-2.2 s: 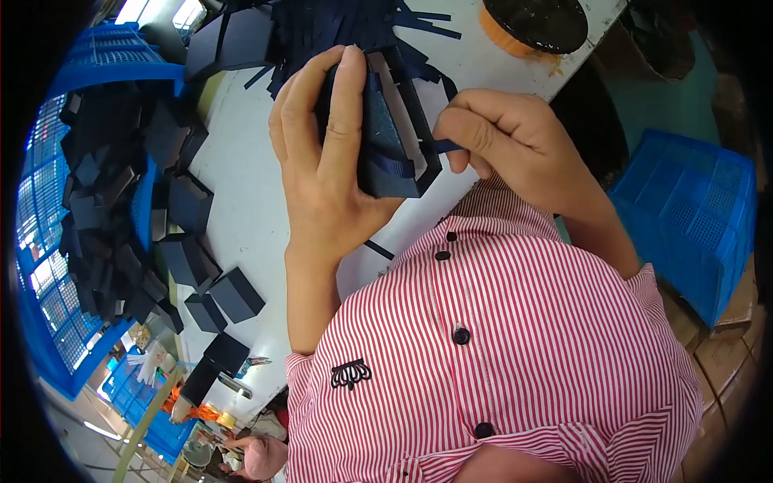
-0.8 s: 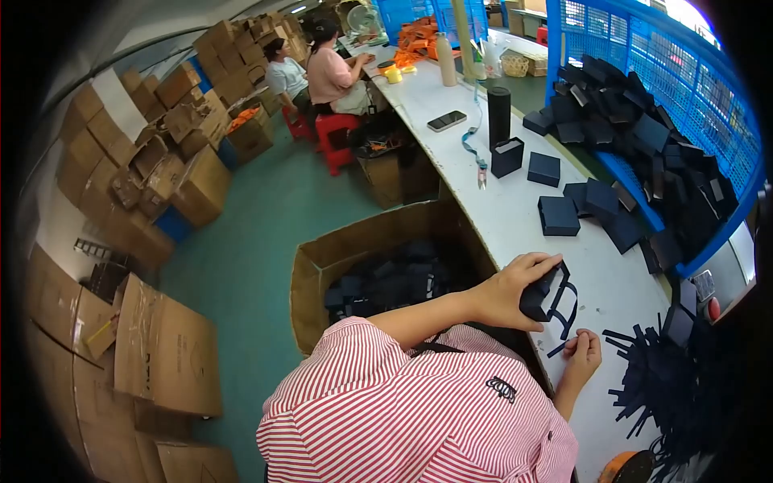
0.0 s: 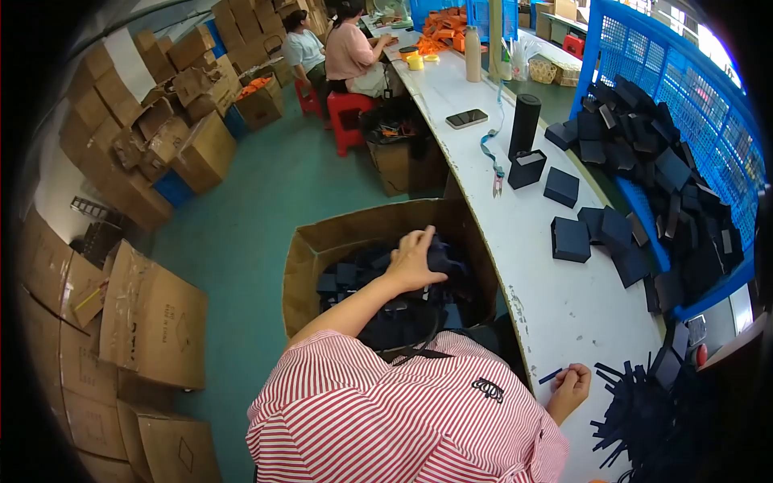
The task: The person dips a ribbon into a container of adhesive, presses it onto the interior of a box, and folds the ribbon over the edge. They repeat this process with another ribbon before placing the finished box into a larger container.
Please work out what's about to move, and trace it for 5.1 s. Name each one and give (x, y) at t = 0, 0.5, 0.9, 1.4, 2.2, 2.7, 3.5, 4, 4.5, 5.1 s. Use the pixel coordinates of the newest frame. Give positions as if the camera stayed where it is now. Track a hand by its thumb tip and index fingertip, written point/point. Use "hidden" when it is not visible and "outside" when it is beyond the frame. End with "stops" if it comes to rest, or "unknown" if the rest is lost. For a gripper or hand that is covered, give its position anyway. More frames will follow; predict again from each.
left hand: (442, 280)/(428, 224) (532, 303)/(547, 288) (566, 346)/(579, 339) (570, 349)/(575, 347) (572, 355)/(576, 354) (573, 352)/(578, 352) (573, 355)/(580, 355) (574, 355)/(579, 354) (580, 348)/(586, 346) (579, 343)/(583, 344)
right hand: (572, 371)/(571, 367) (570, 374)/(567, 371) (574, 351)/(566, 357) (573, 352)/(566, 360) (576, 349)/(568, 360) stops

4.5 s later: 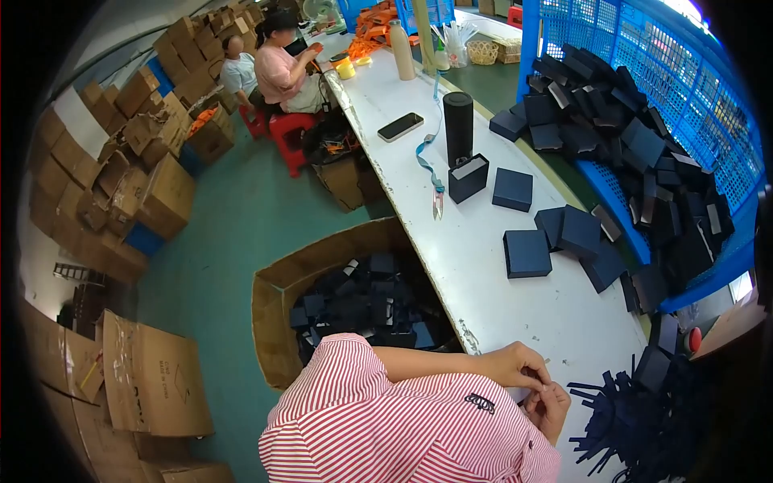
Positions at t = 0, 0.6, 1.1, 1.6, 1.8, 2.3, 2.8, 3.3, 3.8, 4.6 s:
left hand: (538, 389)/(546, 385) (536, 386)/(542, 385) (533, 386)/(536, 385) (531, 386)/(534, 384) (532, 385)/(534, 384) (536, 384)/(539, 382) (538, 383)/(543, 386) (535, 385)/(536, 384) (542, 373)/(541, 375) (575, 324)/(582, 322)
right hand: (548, 384)/(538, 397) (542, 388)/(536, 399) (540, 389)/(535, 402) (538, 390)/(537, 402) (538, 389)/(539, 402) (541, 388)/(541, 401) (544, 388)/(543, 400) (542, 389)/(543, 402) (547, 391)/(549, 394) (564, 406)/(562, 400)

